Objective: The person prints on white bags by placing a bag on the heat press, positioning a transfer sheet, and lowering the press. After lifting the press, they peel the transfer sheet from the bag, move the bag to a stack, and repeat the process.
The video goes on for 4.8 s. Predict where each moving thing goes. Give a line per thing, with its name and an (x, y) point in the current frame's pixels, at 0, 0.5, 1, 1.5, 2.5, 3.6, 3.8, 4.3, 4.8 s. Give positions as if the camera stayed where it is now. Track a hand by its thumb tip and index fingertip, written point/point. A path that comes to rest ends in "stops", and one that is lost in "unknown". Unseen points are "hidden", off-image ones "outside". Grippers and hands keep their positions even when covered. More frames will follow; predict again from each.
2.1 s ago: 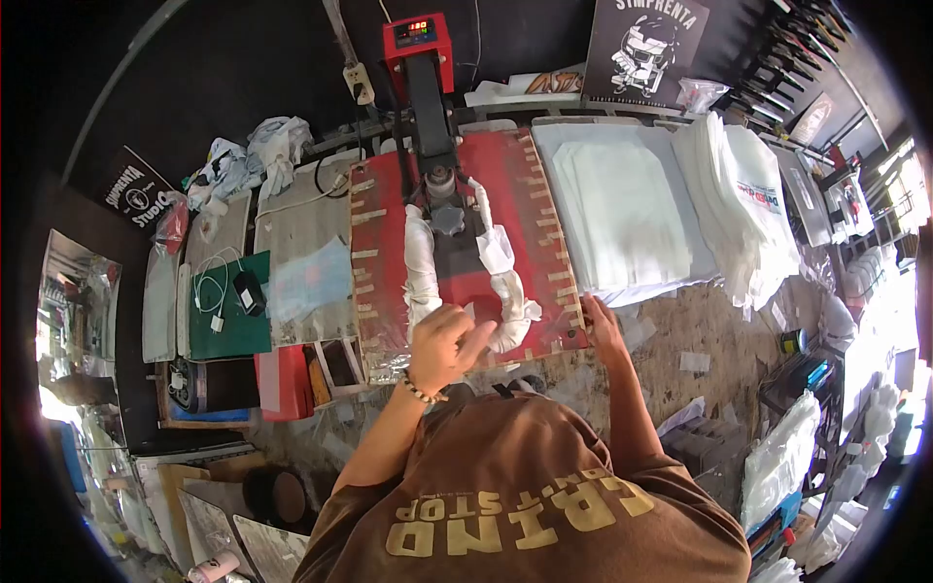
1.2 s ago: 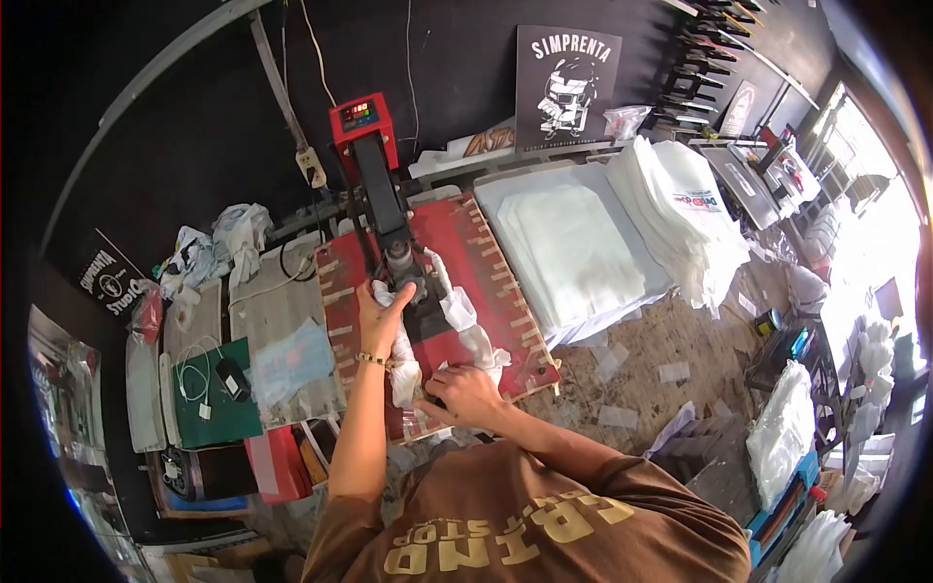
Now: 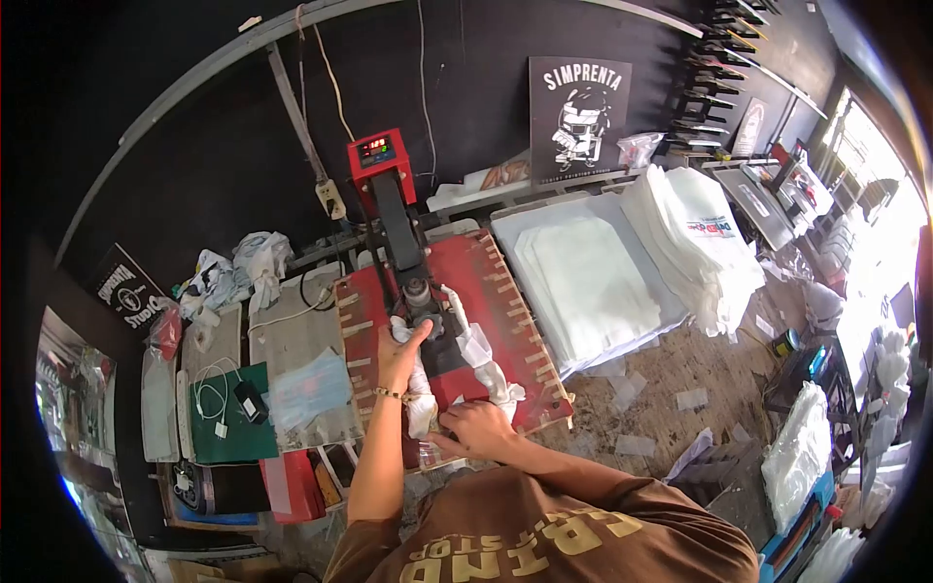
red heat press: (442, 343) (439, 342) (468, 348) (490, 346) (503, 347) (524, 382) (534, 410) (540, 398) (534, 385)
left hand: (429, 320)/(397, 318) (427, 320)/(407, 323) (505, 325)/(503, 308) (621, 433)/(606, 425) (607, 432)/(590, 422) (607, 434)/(589, 428) (607, 435)/(588, 427) (536, 378)/(541, 360) unknown
right hand: (434, 435)/(452, 423) (433, 435)/(453, 423) (438, 453)/(453, 424) (444, 453)/(458, 423) (444, 435)/(460, 408) (453, 433)/(466, 409) (452, 432)/(463, 409) (441, 434)/(447, 410) unknown

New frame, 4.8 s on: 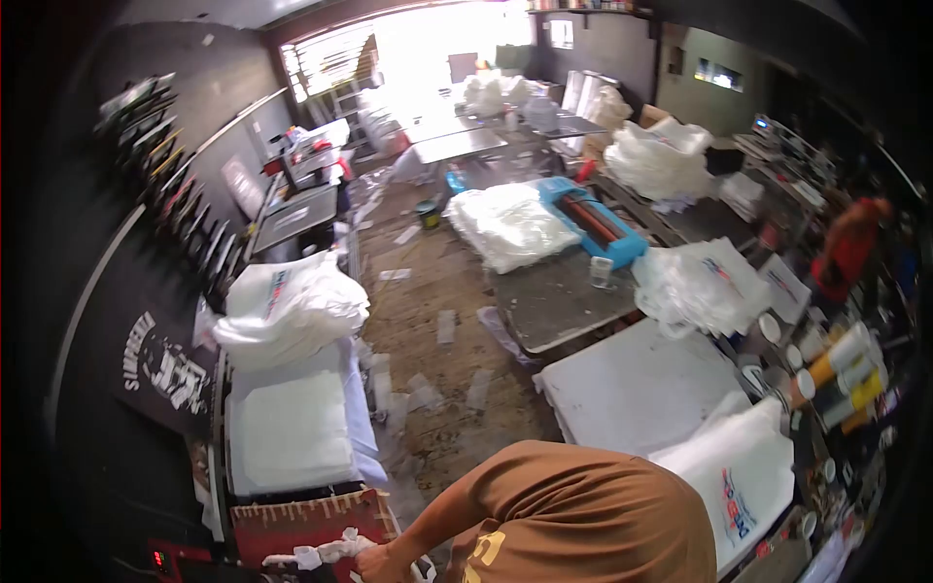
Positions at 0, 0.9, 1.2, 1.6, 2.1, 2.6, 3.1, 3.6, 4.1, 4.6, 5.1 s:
red heat press: (336, 529) (308, 558) (309, 565) outside outside stops

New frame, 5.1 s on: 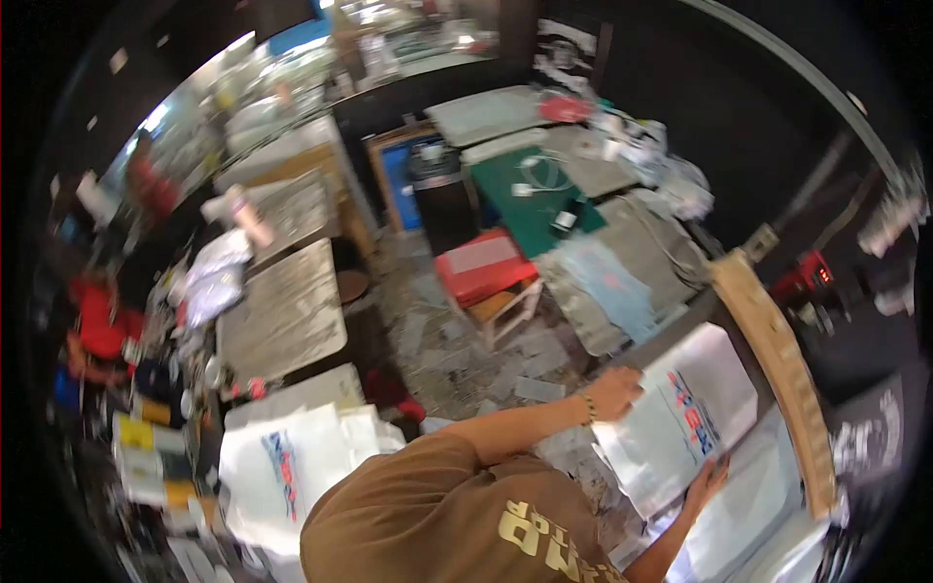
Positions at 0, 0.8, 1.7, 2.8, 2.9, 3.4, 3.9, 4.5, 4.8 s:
right hand: (710, 458)/(724, 452) (689, 437)/(707, 431) (678, 425)/(695, 419) (679, 425)/(696, 417) (679, 425)/(696, 417) (681, 425)/(698, 416) (682, 423)/(700, 414) stops

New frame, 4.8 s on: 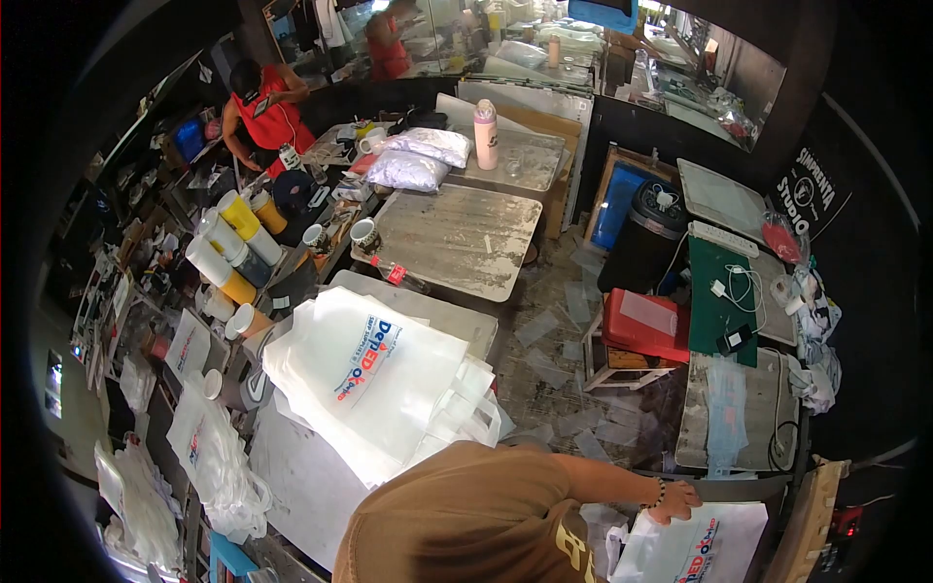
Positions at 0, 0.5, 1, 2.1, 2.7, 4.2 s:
left hand: (662, 523)/(682, 518) (662, 519)/(684, 515) (712, 520)/(721, 516) (701, 538)/(704, 540) (701, 541)/(709, 542) outside
right hand: (685, 570)/(702, 569) outside (664, 573)/(686, 581) (665, 571)/(686, 578) (665, 571)/(686, 579) outside

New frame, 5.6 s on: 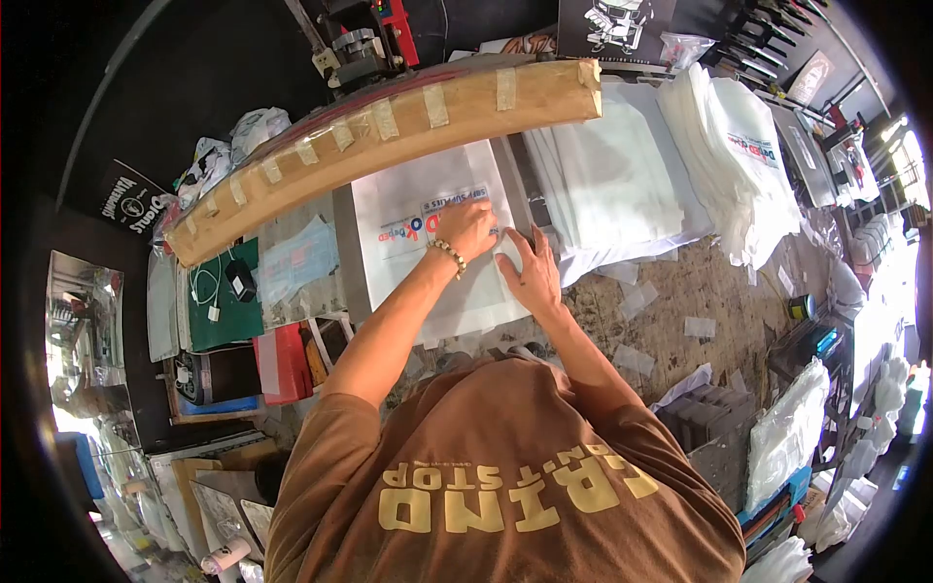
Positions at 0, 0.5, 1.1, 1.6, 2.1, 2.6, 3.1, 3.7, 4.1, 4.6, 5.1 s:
white bag with printed logo: (434, 240) (434, 240) (434, 240) (434, 240) (434, 240) (434, 240) (434, 240) (436, 245) (458, 299) (369, 424) outside
clear transfer sheet: (433, 220) (435, 219) (453, 221) (451, 210) (419, 222) (369, 286) (323, 354) hidden hidden hidden hidden
left hand: (489, 232)/(488, 223) (491, 228)/(487, 227) (467, 203)/(462, 202) (445, 186)/(441, 186) (401, 178)/(395, 175) (318, 193)/(317, 192) (300, 349)/(303, 348) (388, 291)/(360, 295) (446, 354)/(440, 350) (386, 481)/(357, 487) outside
right hand: (501, 255)/(512, 225) (501, 256)/(511, 228) (498, 258)/(512, 227) (493, 261)/(512, 227) (493, 261)/(511, 228) (492, 261)/(509, 226) (498, 258)/(522, 219) (495, 227)/(503, 201) (514, 263)/(503, 227) (429, 354)/(385, 333) (386, 574)/(349, 566)

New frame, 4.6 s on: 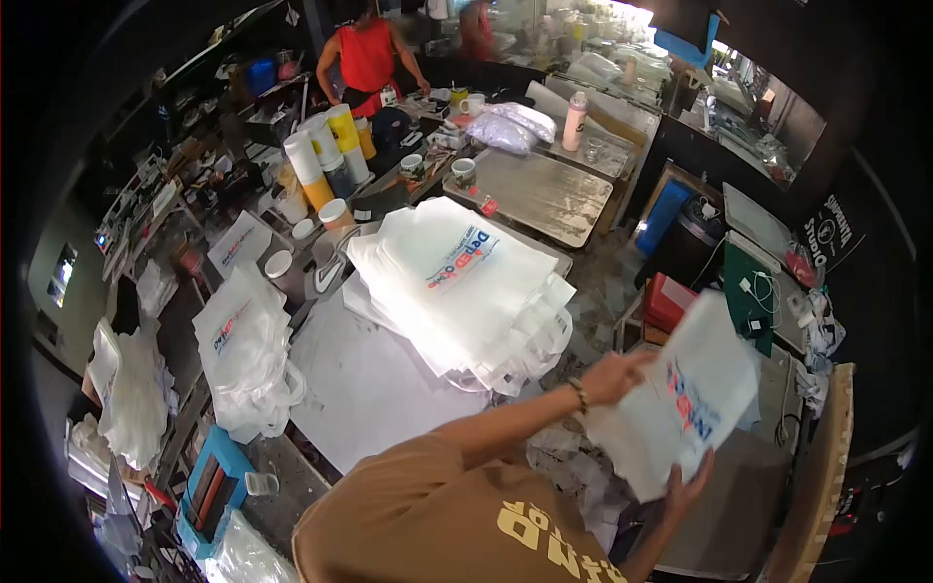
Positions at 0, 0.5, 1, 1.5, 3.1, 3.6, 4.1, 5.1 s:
white bag with printed logo: (675, 396) (465, 259) (461, 270) (458, 280) stops
plain white bag: hidden hidden hidden hidden hidden hidden (637, 562) (664, 479)
left hand: (640, 376)/(652, 352) (430, 291)/(413, 283) (458, 287)/(443, 266) (490, 292)/(473, 269) unknown
right hand: (676, 465)/(709, 446) (550, 283)/(567, 255) (527, 289)/(534, 266) (626, 361)/(635, 346) unknown

